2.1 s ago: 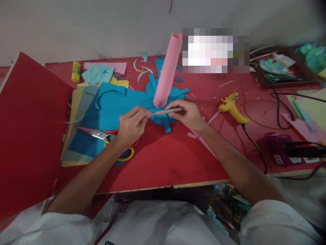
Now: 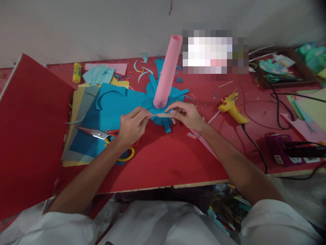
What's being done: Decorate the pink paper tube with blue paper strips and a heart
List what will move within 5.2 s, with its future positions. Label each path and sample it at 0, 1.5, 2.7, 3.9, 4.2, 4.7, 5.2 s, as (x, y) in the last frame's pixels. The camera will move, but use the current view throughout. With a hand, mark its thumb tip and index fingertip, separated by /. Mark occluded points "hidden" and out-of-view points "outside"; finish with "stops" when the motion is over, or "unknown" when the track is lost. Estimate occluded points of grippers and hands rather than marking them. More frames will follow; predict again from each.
white pen-like craft tool: (165, 116) (165, 115) (184, 104) (176, 108) (175, 109) (179, 106) (176, 107)
left hand: (150, 115)/(152, 118) (149, 115)/(152, 118) (157, 119)/(157, 115) (158, 121)/(162, 118) stops
right hand: (169, 112)/(166, 114) (167, 112)/(166, 116) (170, 106)/(172, 108) (165, 110)/(168, 113) stops

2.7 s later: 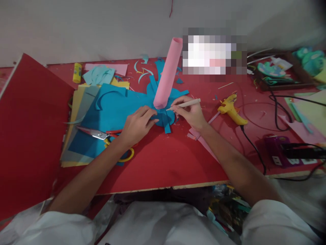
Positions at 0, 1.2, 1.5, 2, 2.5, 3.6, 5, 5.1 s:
white pen-like craft tool: (184, 105) (176, 109) (175, 110) (179, 107) (176, 108) (176, 108) (180, 106) (180, 105)
right hand: (171, 107)/(171, 109) (165, 111)/(168, 113) (163, 112)/(166, 115) (166, 108)/(167, 111) (165, 110)/(167, 113) (166, 109)/(167, 113) stops

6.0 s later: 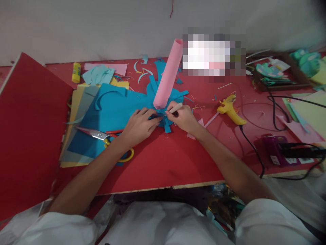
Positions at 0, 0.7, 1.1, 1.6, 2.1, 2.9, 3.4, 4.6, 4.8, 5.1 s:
white pen-like craft tool: (174, 109) (177, 108) (175, 110) (176, 108) (176, 109) (178, 108) (177, 116) stops
left hand: (157, 123)/(162, 120) (157, 122)/(162, 119) (157, 122)/(162, 119) (157, 122)/(162, 120) (157, 122)/(162, 120) (158, 122)/(160, 119) (155, 119)/(156, 120) (153, 120)/(155, 123) stops
right hand: (165, 112)/(172, 116) (165, 112)/(168, 114) (165, 113)/(168, 115) (165, 112)/(167, 114) (165, 113)/(168, 115) (166, 112)/(168, 114) (170, 118)/(163, 120) stops

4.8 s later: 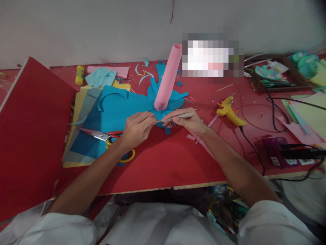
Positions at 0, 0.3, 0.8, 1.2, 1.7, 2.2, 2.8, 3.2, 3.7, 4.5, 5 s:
white pen-like craft tool: (177, 118) (177, 117) (176, 117) (177, 117) (174, 119) (177, 116) (174, 119) (179, 115) (189, 103) (172, 108) (174, 107)
left hand: (154, 121)/(156, 124) (154, 121)/(156, 125) (154, 121)/(156, 125) (154, 121)/(155, 125) (155, 122)/(157, 126) (158, 122)/(158, 122) (154, 121)/(155, 124) (156, 120)/(156, 122) (158, 122)/(157, 126) (158, 123)/(164, 122) (159, 124)/(163, 119)
right hand: (172, 120)/(164, 119) (172, 119)/(164, 119) (174, 119)/(166, 119) (173, 120)/(165, 119) (171, 122)/(163, 122) (174, 116)/(164, 116) (168, 123)/(160, 119) (174, 115)/(167, 114) (176, 107)/(176, 107) (163, 113)/(166, 115) (165, 112)/(167, 113)

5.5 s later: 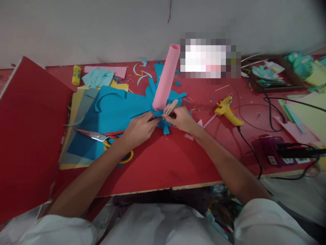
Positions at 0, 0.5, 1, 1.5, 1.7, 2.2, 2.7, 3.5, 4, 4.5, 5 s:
white pen-like craft tool: (171, 109) (171, 109) (176, 111) (174, 109) (174, 111) (181, 112) (178, 113) (186, 112) (193, 106) (201, 101) (201, 101)
pink paper tube: (167, 78) (167, 78) (167, 78) (167, 78) (167, 78) (167, 78) (167, 78) (167, 78) (167, 78) (164, 75) (161, 73)
left hand: (157, 123)/(162, 121) (157, 124)/(161, 121) (157, 124)/(162, 119) (157, 124)/(161, 121) (157, 123)/(161, 121) (157, 125)/(161, 124) (153, 125)/(162, 125) (153, 124)/(161, 125) (162, 73)/(158, 54) unknown
right hand: (161, 116)/(165, 116) (164, 114)/(166, 115) (165, 112)/(164, 116) (164, 113)/(166, 115) (164, 115)/(167, 117) (166, 116)/(171, 117) (162, 118)/(168, 119) (177, 108)/(174, 111) (190, 104)/(181, 102) (192, 97)/(181, 95) (183, 84)/(176, 83)

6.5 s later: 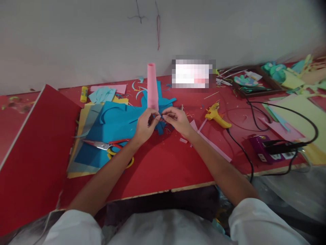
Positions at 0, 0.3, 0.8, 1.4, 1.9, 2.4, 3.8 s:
white pen-like craft tool: (182, 110) (182, 110) (182, 110) (182, 110) hidden hidden (172, 113)
small thin blue paper strip: (161, 115) (162, 115) (163, 114) (160, 115) (166, 110) (175, 104) hidden
left hand: (160, 116)/(159, 117) (160, 117)/(159, 114) (161, 118)/(160, 116) (158, 114)/(159, 116) (158, 114)/(152, 124) (162, 118)/(161, 114) (164, 124)/(166, 125)
right hand: (161, 116)/(162, 115) (163, 114)/(163, 114) (163, 113)/(165, 113) (161, 115)/(161, 117) (168, 108)/(168, 110) (179, 102)/(178, 105) (172, 110)/(172, 103)

